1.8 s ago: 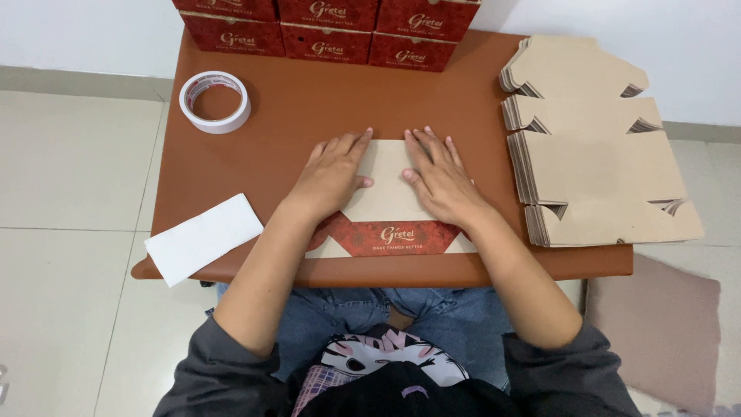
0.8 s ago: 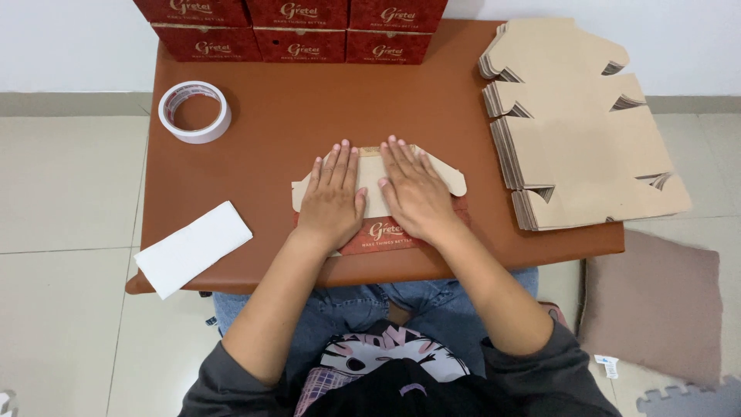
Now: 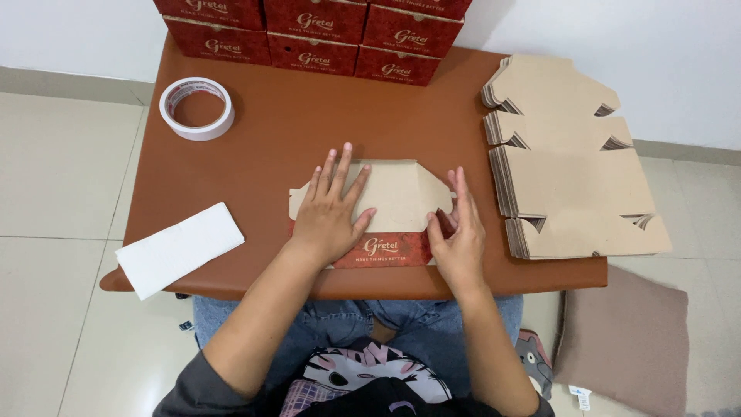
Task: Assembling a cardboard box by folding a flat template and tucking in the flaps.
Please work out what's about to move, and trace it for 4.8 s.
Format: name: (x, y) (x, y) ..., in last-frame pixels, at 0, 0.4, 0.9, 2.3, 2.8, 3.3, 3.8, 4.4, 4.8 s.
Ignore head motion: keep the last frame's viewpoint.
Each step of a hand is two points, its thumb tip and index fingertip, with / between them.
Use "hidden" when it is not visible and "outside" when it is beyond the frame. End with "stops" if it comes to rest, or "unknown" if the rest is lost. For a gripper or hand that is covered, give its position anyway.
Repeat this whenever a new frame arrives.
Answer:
red and tan cardboard box: (380, 215) (376, 215) (373, 213) (380, 212) (380, 213) (378, 216) (386, 225) (381, 201) (381, 204)
left hand: (374, 211)/(368, 172) (373, 212)/(368, 170) (372, 212)/(367, 171) (353, 225)/(336, 184) (374, 233)/(364, 184) (371, 242)/(349, 194) (358, 246)/(345, 172) (341, 177)/(347, 118) (348, 205)/(362, 176)
right hand: (434, 218)/(463, 167) (384, 253)/(393, 211) (384, 203)/(392, 170) (376, 247)/(401, 196) (378, 246)/(400, 197) (375, 251)/(396, 204) (410, 246)/(429, 185) (432, 174)/(436, 136) (430, 178)/(446, 137)

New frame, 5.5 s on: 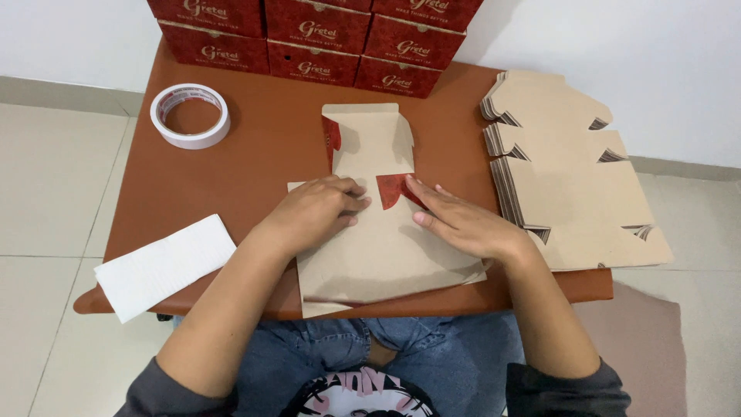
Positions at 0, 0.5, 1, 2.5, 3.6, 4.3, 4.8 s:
red and tan cardboard box: (382, 220) (382, 217) (378, 219) (384, 222) (391, 233) (386, 227) (385, 229)
left hand: (353, 221)/(365, 208) (349, 221)/(363, 207) (337, 221)/(348, 190) (363, 219)/(367, 171) (365, 323)/(372, 268) (409, 321)/(406, 264) (411, 324)/(407, 263)
right hand: (413, 213)/(406, 183) (439, 238)/(418, 223) (431, 245)/(423, 201) (427, 230)/(419, 195) (466, 312)/(487, 246) (414, 281)/(412, 235) (408, 342)/(420, 285)

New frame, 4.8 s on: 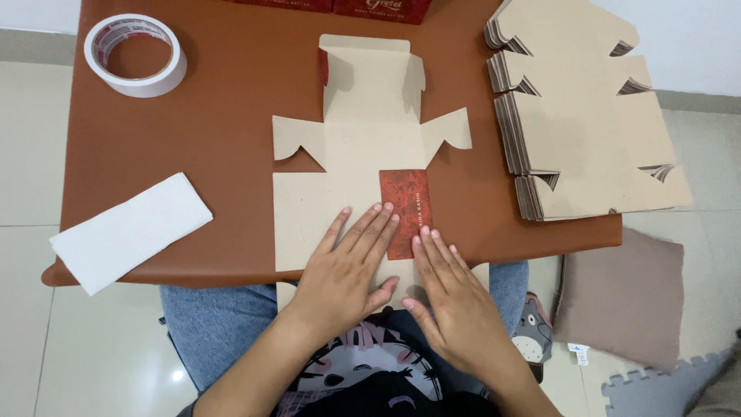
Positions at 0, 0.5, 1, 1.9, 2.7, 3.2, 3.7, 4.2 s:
red and tan cardboard box: (373, 180) (378, 185) (382, 181) (383, 187) (392, 148) (388, 151) stops
left hand: (404, 281)/(398, 217) (368, 276)/(288, 201) (376, 284)/(364, 229) (330, 356)/(334, 253) (348, 280)/(336, 192) (390, 282)/(406, 237) (375, 272)/(389, 229) (329, 309)/(265, 269)
right hand: (401, 300)/(413, 239) (446, 243)/(474, 211) (445, 243)/(475, 210) (450, 292)/(459, 230) (442, 258)/(450, 197) (427, 300)/(448, 249) (392, 283)/(413, 225) (386, 300)/(400, 251)

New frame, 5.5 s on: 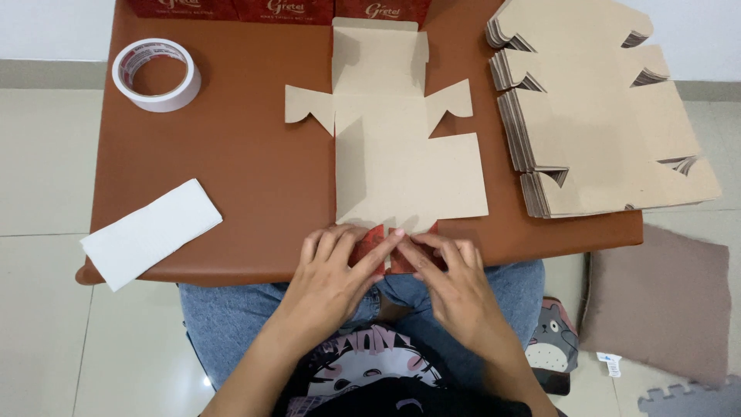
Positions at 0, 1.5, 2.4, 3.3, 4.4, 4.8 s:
red and tan cardboard box: (386, 151) (365, 172) (376, 167) (358, 150) (352, 143) (342, 164)
left hand: (380, 270)/(398, 230) (354, 309)/(357, 298) (373, 219)/(366, 225) (380, 212)/(369, 221) (283, 180)/(310, 173) (365, 290)/(388, 281)
right hand: (425, 271)/(398, 238) (497, 243)/(479, 224) (443, 269)/(441, 269) (413, 242)/(402, 236) (469, 227)/(471, 220) (390, 342)/(391, 293)

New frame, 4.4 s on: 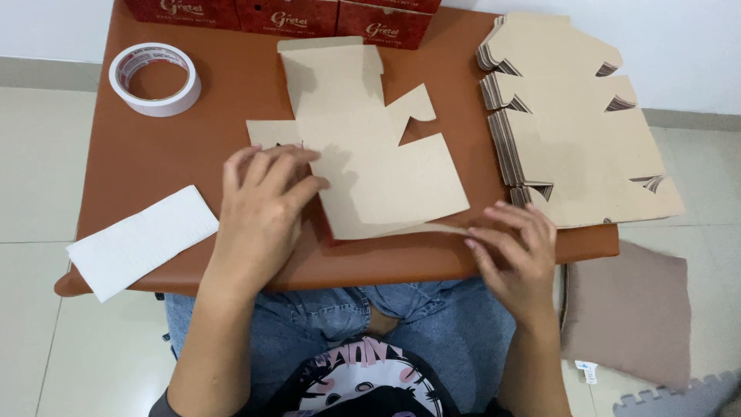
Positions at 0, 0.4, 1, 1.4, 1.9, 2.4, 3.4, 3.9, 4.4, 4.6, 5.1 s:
red and tan cardboard box: (361, 156) (352, 176) (345, 181) (359, 183) (361, 183) (366, 182) (375, 182) (379, 163) (361, 156) (368, 164) (358, 160)
left hand: (293, 190)/(320, 184) (374, 301)/(397, 291) (353, 311)/(357, 309) (328, 275)/(326, 271) (328, 277)/(329, 271) (334, 269)/(338, 264) (345, 263)/(350, 231) (335, 229)/(324, 222) (325, 225)/(321, 225) stops
right hand: (469, 240)/(472, 232) (396, 353)/(398, 304) (393, 245)/(391, 240) (376, 256)/(378, 252) (380, 259)/(376, 260) (376, 252)/(372, 255) (368, 250)/(366, 252) (443, 220)/(448, 195) (419, 238)/(422, 205) (423, 218)/(414, 219) (386, 209)/(383, 205)

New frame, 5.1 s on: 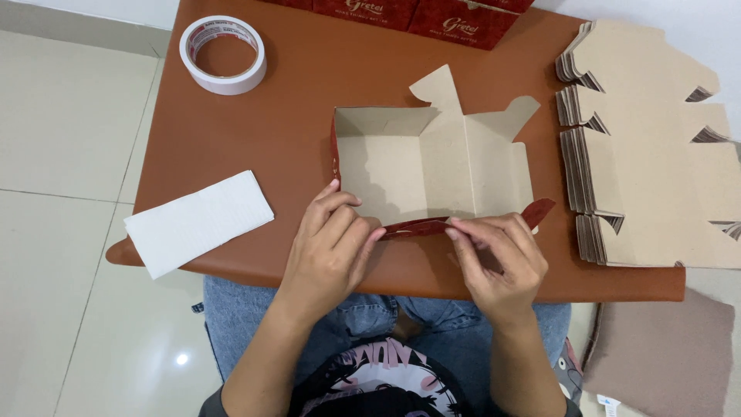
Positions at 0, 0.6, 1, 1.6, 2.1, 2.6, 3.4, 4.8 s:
red and tan cardboard box: (428, 168) (429, 167) (428, 166) (441, 177) (452, 163) (447, 163) (455, 164) (454, 161)
left hand: (383, 227)/(379, 225) (387, 232)/(385, 227) (400, 250)/(397, 242) (415, 266)/(421, 260) (404, 253)/(428, 240) (425, 229)/(430, 232) (456, 227)/(468, 223) (460, 223)/(471, 211)
right hand: (451, 224)/(451, 221) (437, 227)/(424, 236) (422, 244)/(400, 240) (463, 285)/(461, 248) (490, 263)/(491, 232) (485, 237)/(478, 238) (491, 236)/(483, 226) (487, 233)/(478, 217)

